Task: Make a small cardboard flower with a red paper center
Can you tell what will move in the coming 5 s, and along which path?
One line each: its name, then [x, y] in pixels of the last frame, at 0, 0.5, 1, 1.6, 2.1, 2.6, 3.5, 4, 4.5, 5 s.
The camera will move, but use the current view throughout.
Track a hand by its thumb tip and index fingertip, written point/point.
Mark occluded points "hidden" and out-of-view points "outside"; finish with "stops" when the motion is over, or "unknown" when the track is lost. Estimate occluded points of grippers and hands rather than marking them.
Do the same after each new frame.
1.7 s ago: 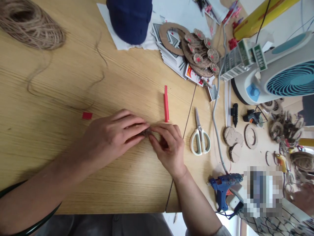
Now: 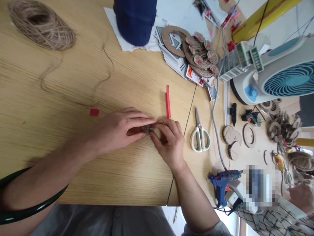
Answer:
small red paper piece: [94, 112] [94, 112] [94, 112] hidden hidden hidden [147, 190] [149, 185] [149, 177] [148, 174]
white-handled scissors: [199, 128] [199, 128] [199, 128] [199, 128] [199, 128] [198, 131] [161, 170] [162, 164] [168, 172] [156, 202]
left hand: [146, 129]/[156, 120] [148, 128]/[158, 122] [142, 123]/[154, 118] [96, 119]/[104, 117] [95, 177]/[107, 169] [84, 210]/[92, 217] [142, 195]/[153, 183] [149, 191]/[155, 171] [156, 186]/[148, 184] [153, 183]/[146, 185]
right hand: [152, 130]/[150, 127] [153, 131]/[152, 126] [163, 126]/[159, 125] [167, 124]/[162, 124] [183, 132]/[176, 127] [194, 146]/[197, 136] [156, 203]/[158, 163] [148, 193]/[161, 157] [154, 200]/[162, 166] outside/[146, 193]

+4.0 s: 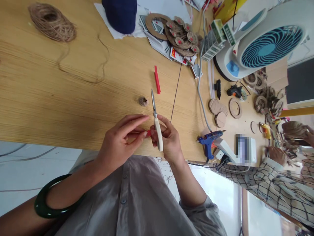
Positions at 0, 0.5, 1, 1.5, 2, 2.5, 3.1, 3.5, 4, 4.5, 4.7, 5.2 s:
small red paper piece: [148, 134] [147, 127] [145, 124] [145, 124] [145, 125] [144, 126] [145, 131] [148, 142] [146, 138] [145, 130] stops
white-handled scissors: [156, 119] [160, 123] [154, 141] [153, 142] [152, 142] [152, 143] [161, 139] [162, 129] [162, 126] [160, 136] [155, 144] [152, 144]
left hand: [147, 131]/[150, 120] [151, 127]/[147, 131] [149, 125]/[145, 128] [147, 125]/[145, 129] [147, 125]/[144, 129] [148, 126]/[145, 129] [147, 130]/[145, 134] [150, 141]/[149, 143] [149, 132]/[149, 137] [149, 130]/[146, 133] [147, 127]/[143, 131] [147, 128]/[145, 130]
right hand: [146, 131]/[155, 117] [150, 132]/[156, 123] [145, 154]/[146, 142] [143, 155]/[146, 142] [143, 155]/[145, 144] [143, 157]/[146, 146] [151, 147]/[154, 139] [145, 139]/[154, 127] [145, 134]/[155, 125] [146, 142]/[152, 134] [143, 156]/[148, 145] [139, 160]/[146, 146]

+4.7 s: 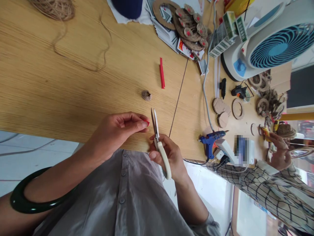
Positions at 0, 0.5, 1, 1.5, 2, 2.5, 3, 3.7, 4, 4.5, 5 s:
small red paper piece: [147, 123] [149, 124] [148, 124] [147, 126] [148, 137] [148, 143] [154, 132] [149, 129] stops
white-handled scissors: [158, 141] [155, 142] [155, 142] [155, 144] [171, 134] [159, 132] [170, 126] [156, 146] stops
left hand: [151, 123]/[146, 126] [151, 124]/[148, 126] [151, 123]/[149, 126] [151, 126]/[148, 131] [152, 137]/[151, 138] [151, 143]/[150, 144] [159, 134]/[155, 134] [154, 130]/[148, 130] [151, 129]/[148, 130] [153, 130]/[148, 130] [154, 129]/[148, 131]
right hand: [146, 154]/[150, 142] [141, 158]/[148, 143] [140, 158]/[147, 144] [140, 162]/[148, 148] [151, 142]/[160, 132] [141, 145]/[152, 131] [154, 128]/[162, 123] [139, 163]/[148, 147] [137, 162]/[147, 147] [139, 161]/[146, 149] [139, 161]/[147, 151]

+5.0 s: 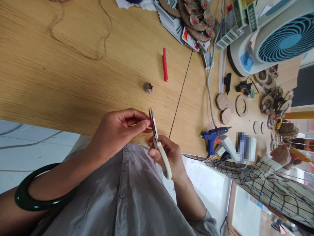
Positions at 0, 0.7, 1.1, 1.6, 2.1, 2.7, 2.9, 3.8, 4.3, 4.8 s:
small red paper piece: [151, 123] [149, 127] [152, 136] [155, 125] [147, 121] [149, 123] [149, 123] [148, 126] [147, 120] [132, 111]
white-handled scissors: [157, 140] [159, 144] [167, 126] [172, 121] [163, 134] [156, 140] [156, 140] [157, 142] [177, 130] [197, 112]
left hand: [156, 122]/[151, 124] [151, 125]/[150, 128] [155, 135]/[153, 136] [155, 124]/[155, 126] [149, 121]/[146, 124] [150, 122]/[148, 124] [150, 122]/[149, 124] [149, 125]/[148, 127] [148, 120]/[145, 122] [133, 110]/[130, 111]
right hand: [141, 154]/[149, 144] [144, 155]/[153, 147] [149, 135]/[158, 125] [154, 123]/[161, 118] [148, 139]/[153, 134] [140, 155]/[148, 142] [140, 153]/[148, 143] [142, 156]/[151, 147] [161, 137]/[167, 132] [196, 117]/[198, 110]

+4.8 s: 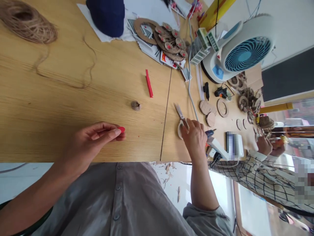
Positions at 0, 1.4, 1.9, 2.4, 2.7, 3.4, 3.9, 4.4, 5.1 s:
small red paper piece: [122, 130] [141, 147] [147, 140] [144, 135] [126, 116] [125, 107] [117, 97] hidden hidden
blue hot glue gun: [209, 134] [209, 134] [209, 134] [209, 134] [204, 140] [214, 144] [212, 121] [176, 98] [160, 98]
left hand: [122, 129]/[119, 130] [141, 148]/[139, 148] [146, 135]/[146, 140] [142, 134]/[139, 135] [125, 117]/[122, 117] [122, 104]/[121, 108] [114, 90]/[119, 92] [139, 105]/[139, 103] [138, 108]/[138, 107]
right hand: [184, 124]/[184, 118] [146, 148]/[145, 146] [147, 138]/[149, 141] [169, 134]/[165, 136] [200, 148]/[204, 145] [207, 151]/[217, 145] [200, 131]/[197, 133] [174, 114]/[170, 115] [163, 117]/[160, 120]

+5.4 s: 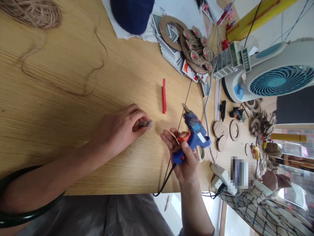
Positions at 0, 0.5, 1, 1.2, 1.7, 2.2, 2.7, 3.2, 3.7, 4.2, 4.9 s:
blue hot glue gun: [195, 130] [169, 116] [168, 117] [170, 117] [171, 118] [173, 119] [170, 120] [168, 119] [168, 120] [168, 120] [185, 121]
left hand: [146, 124]/[145, 123] [144, 124]/[145, 121] [146, 125]/[145, 129] [146, 123]/[146, 124] [144, 123]/[144, 124] unknown
right hand: [183, 140]/[181, 137] [157, 124]/[157, 125] [156, 125]/[154, 124] [156, 124]/[154, 124] [159, 126]/[155, 126] [162, 126]/[158, 126] [159, 127]/[156, 126] [158, 127]/[155, 127] [156, 127]/[154, 126] [158, 128]/[154, 127] [174, 129]/[169, 127]

